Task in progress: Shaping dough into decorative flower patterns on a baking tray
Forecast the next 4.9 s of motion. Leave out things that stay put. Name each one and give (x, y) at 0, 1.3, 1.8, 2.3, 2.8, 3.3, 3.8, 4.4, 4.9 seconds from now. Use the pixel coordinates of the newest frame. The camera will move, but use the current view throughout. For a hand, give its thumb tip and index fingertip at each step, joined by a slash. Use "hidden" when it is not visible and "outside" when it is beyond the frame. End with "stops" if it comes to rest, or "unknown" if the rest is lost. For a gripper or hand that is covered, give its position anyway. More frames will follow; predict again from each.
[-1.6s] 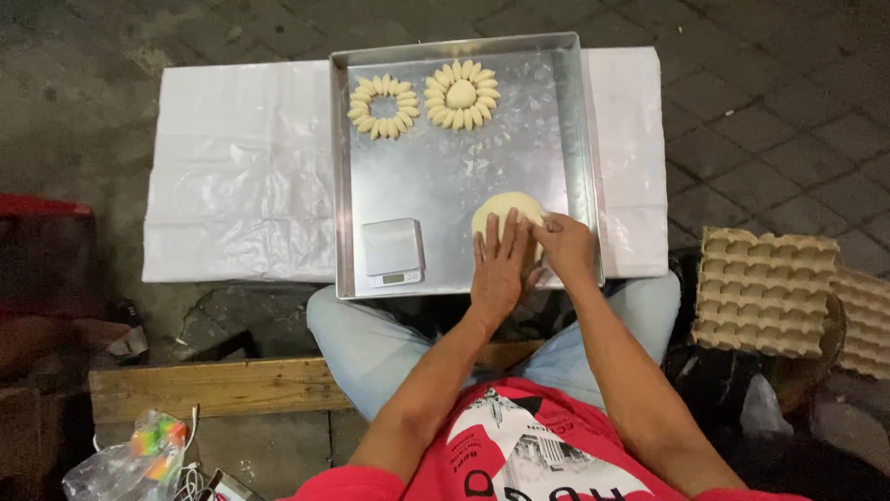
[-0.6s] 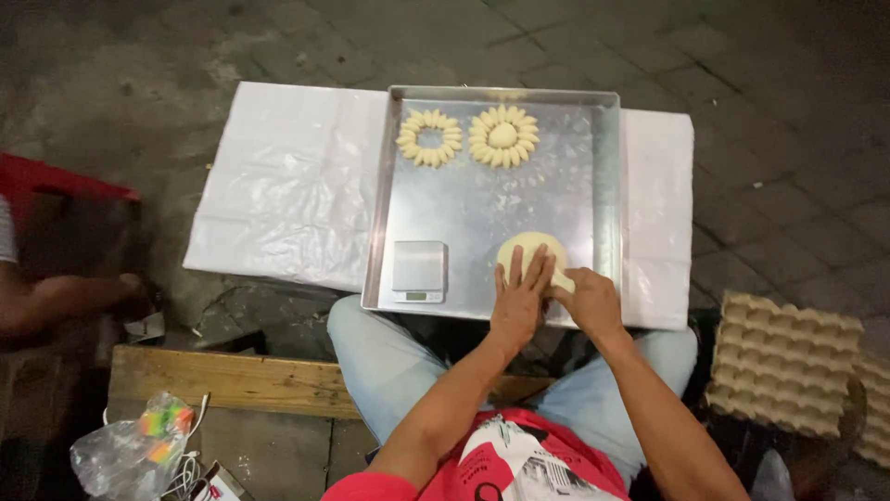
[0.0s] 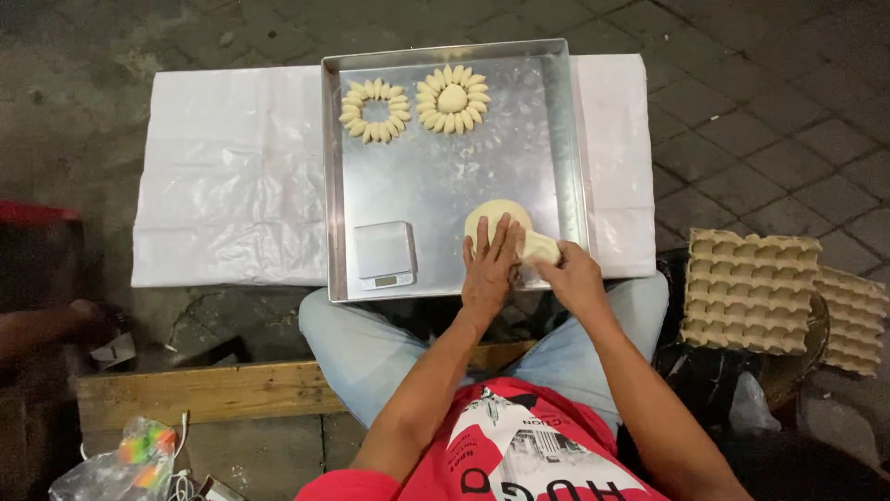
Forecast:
small dough ball: (544, 250) (546, 296) (523, 265) (499, 270) (495, 274) (475, 259) hidden hidden (473, 289)
left hand: (502, 261)/(516, 223) (514, 260)/(526, 221) (516, 237)/(525, 228) (510, 253)/(511, 247) (489, 240)/(498, 246) (498, 241)/(492, 236) (486, 252)/(477, 231) (448, 238)/(477, 231) (466, 271)/(472, 247)
right hand: (530, 261)/(551, 246) (531, 278)/(535, 295) (522, 278)/(527, 238) (523, 308)/(536, 257) (518, 253)/(515, 247) (520, 278)/(492, 231) (482, 282)/(482, 232) (446, 326)/(426, 264) (464, 275)/(449, 232)

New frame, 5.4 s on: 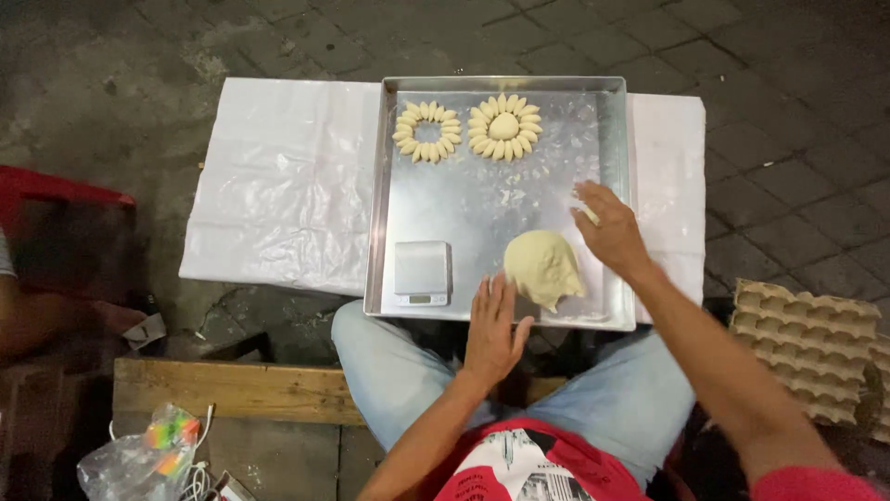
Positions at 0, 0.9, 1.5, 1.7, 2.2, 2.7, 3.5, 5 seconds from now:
small dough ball: (590, 214) hidden hidden (565, 183) (536, 242) hidden hidden (445, 163)
left hand: (529, 315)/(513, 280) (530, 314)/(518, 280) (530, 313)/(521, 281) (527, 318)/(519, 286) (501, 239)/(513, 230) (486, 269)/(501, 249) (450, 329)/(445, 286) (316, 351)/(316, 346)
right hand: (571, 211)/(569, 193) (551, 174)/(560, 135) (557, 209)/(552, 186) (568, 191)/(560, 177) (568, 234)/(548, 217) (481, 290)/(465, 243) (457, 314)/(448, 262) (450, 179)/(443, 151)

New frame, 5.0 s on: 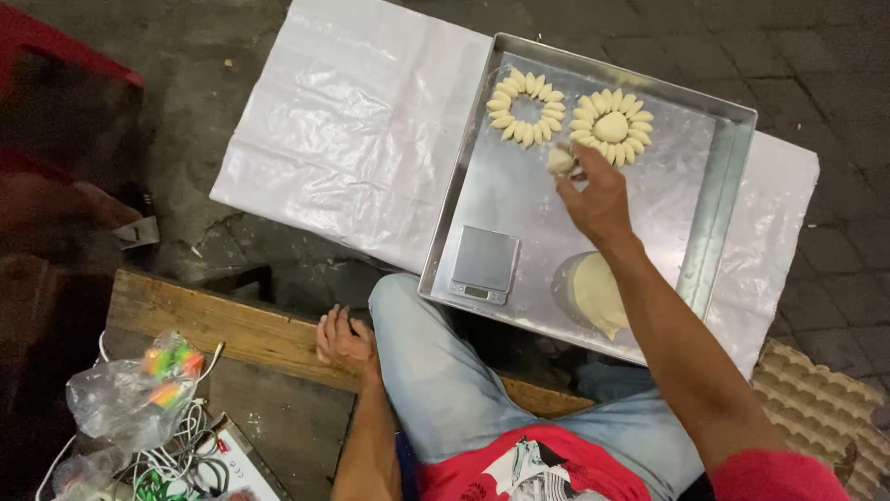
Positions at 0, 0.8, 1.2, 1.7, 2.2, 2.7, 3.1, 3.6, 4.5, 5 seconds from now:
small dough ball: (560, 160) (528, 102) (519, 99) (517, 105) (518, 104) (526, 105) stops
right hand: (560, 179)/(565, 146) (535, 115)/(533, 86) (523, 106)/(538, 63) (506, 123)/(521, 87) (506, 123)/(520, 89) (509, 133)/(533, 101) (514, 131)/(540, 100) (502, 128)/(514, 92) (511, 129)/(523, 91) (541, 133)/(570, 96)

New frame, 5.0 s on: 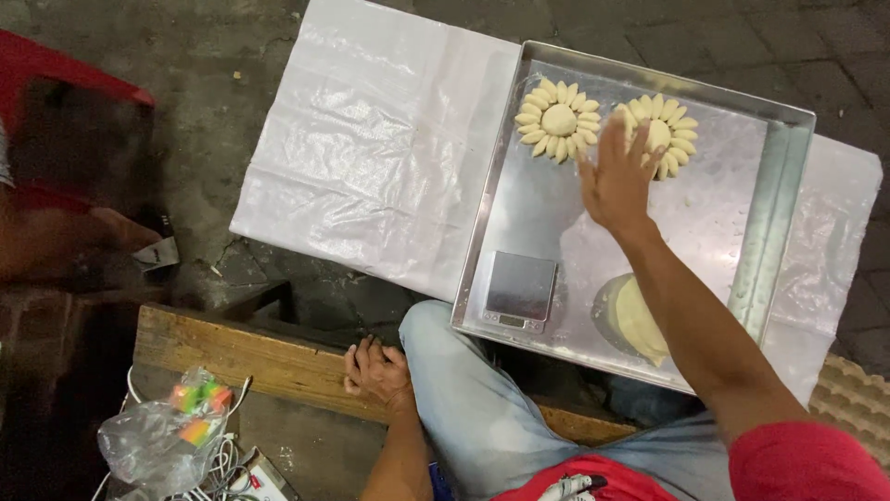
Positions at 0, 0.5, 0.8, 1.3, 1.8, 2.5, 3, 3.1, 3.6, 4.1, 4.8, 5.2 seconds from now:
left hand: (381, 345)/(381, 340) (378, 348)/(379, 339) (378, 346)/(379, 339) (374, 317)/(368, 309) (592, 166)/(589, 120) (593, 138)/(579, 111) (595, 151)/(578, 112) (593, 154)/(572, 111) (590, 156)/(568, 115) (592, 162)/(576, 123) (597, 151)/(581, 111) (594, 163)/(577, 123)
right hand: (578, 154)/(610, 114) (545, 143)/(560, 107) (540, 146)/(556, 104) (794, 210)/(847, 193) (754, 254)/(806, 223) (745, 252)/(798, 217) (750, 256)/(797, 226) stops

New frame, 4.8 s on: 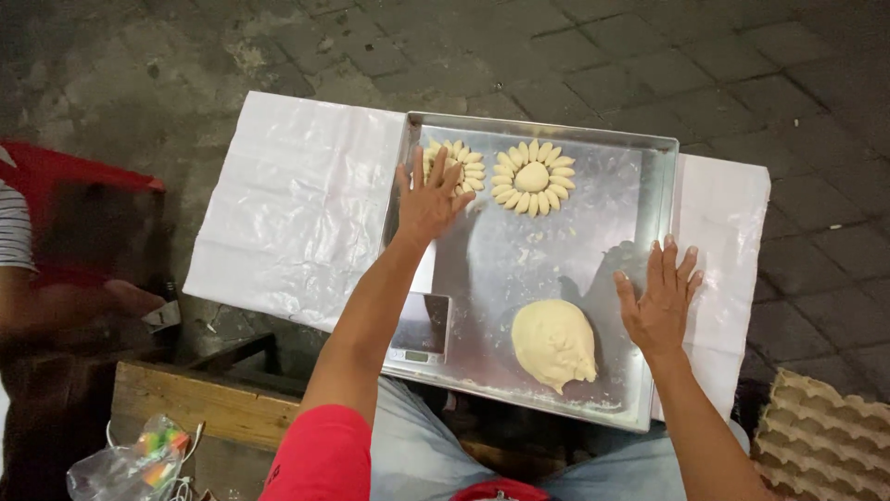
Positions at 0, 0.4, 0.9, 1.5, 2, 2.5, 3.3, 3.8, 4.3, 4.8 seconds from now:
large lump of dough: (553, 342) (553, 342) (553, 342) (553, 342) (553, 342) (553, 342) (547, 318) (545, 349) (584, 268) (546, 333)
left hand: (473, 196)/(457, 164) (471, 207)/(456, 174) (470, 211)/(446, 174) (495, 218)/(471, 179) (560, 221)/(546, 180) (557, 215)/(538, 170) (519, 444)/(503, 398) (503, 438)/(501, 404) (517, 443)/(515, 400) (523, 440)/(518, 392)
right hand: (617, 276)/(656, 246) (617, 277)/(656, 247) (618, 277)/(656, 247) (617, 277)/(654, 249) (614, 277)/(653, 249) (616, 277)/(654, 249) (521, 329)/(540, 289) (522, 384)/(560, 338) (576, 251)/(610, 236) (531, 393)/(561, 364)

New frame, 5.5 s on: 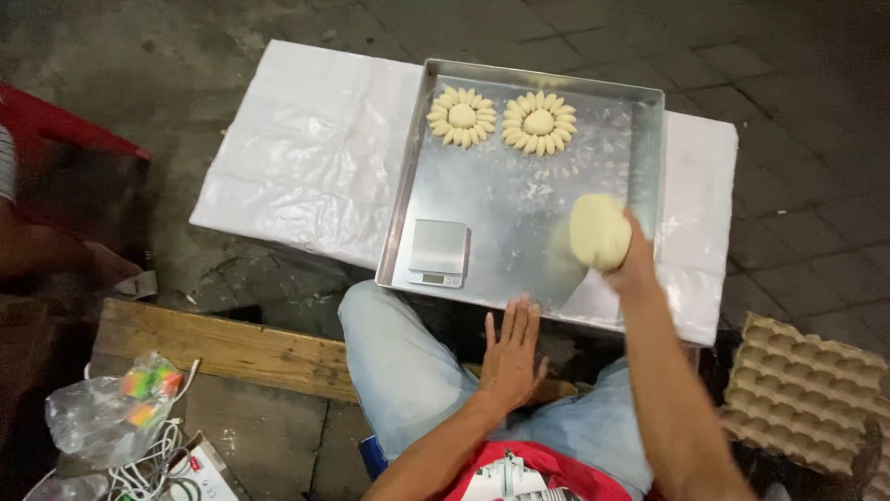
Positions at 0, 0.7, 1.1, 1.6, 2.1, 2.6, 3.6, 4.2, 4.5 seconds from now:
large lump of dough: (599, 231) (542, 335) (555, 357) (601, 352) (609, 281) (587, 225) (565, 226) (642, 215) (564, 234)
left hand: (540, 353)/(537, 305) (512, 299)/(516, 305) (538, 301)/(572, 312) (629, 404)/(572, 309) (559, 304)/(522, 262) (556, 321)/(540, 313) (553, 317)/(533, 309) stops
right hand: (614, 195)/(614, 208) (548, 333)/(571, 304) (561, 376)/(588, 313) (633, 325)/(592, 305) (605, 267)/(644, 245) (570, 187)/(607, 156) (535, 202)/(558, 181) (627, 216)/(699, 200) (552, 269)/(594, 220)

